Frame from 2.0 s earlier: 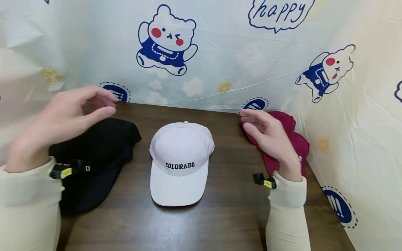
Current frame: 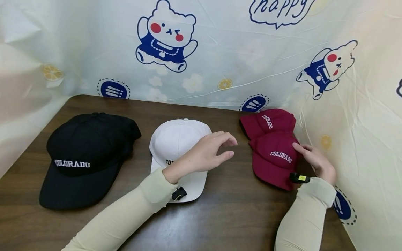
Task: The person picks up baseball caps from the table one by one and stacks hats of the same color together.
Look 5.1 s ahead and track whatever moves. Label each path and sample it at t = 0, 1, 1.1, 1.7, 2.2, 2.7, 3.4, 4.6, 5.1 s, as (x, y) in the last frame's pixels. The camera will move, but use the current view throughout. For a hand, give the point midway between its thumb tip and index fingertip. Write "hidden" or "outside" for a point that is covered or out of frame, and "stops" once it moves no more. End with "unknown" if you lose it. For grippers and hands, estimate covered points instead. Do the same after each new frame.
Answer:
maroon Colorado baseball cap: (276, 158) (270, 154) (268, 155) (261, 162) (258, 166) (263, 162) (252, 161) (251, 164) (251, 164)
left hand: (229, 150) (232, 135) (234, 133) (242, 139) (245, 147) (245, 138) (233, 137) (241, 135) (249, 139)
right hand: (291, 144) (284, 138) (282, 138) (273, 144) (273, 144) (275, 139) (263, 143) (279, 127) (291, 128)

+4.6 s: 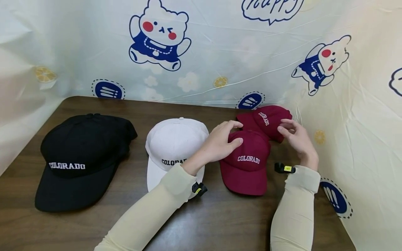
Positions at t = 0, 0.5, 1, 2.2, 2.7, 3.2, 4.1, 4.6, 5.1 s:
maroon Colorado baseball cap: (266, 120) (266, 120) (267, 121) (267, 125) (291, 114) (280, 117) (251, 153) (253, 160) (256, 159)
left hand: (237, 132) (244, 136) (247, 140) (245, 140) (242, 134) (231, 118) (231, 126) (233, 138) (237, 136)
right hand: (275, 124) (287, 124) (279, 128) (272, 127) (297, 111) (294, 114) (267, 140) (271, 140) (269, 135)

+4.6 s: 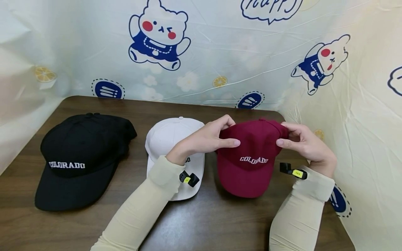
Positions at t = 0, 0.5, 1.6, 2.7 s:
left hand: (232, 137) (236, 135) (230, 143) (234, 151)
right hand: (270, 139) (268, 134) (258, 144) (262, 141)

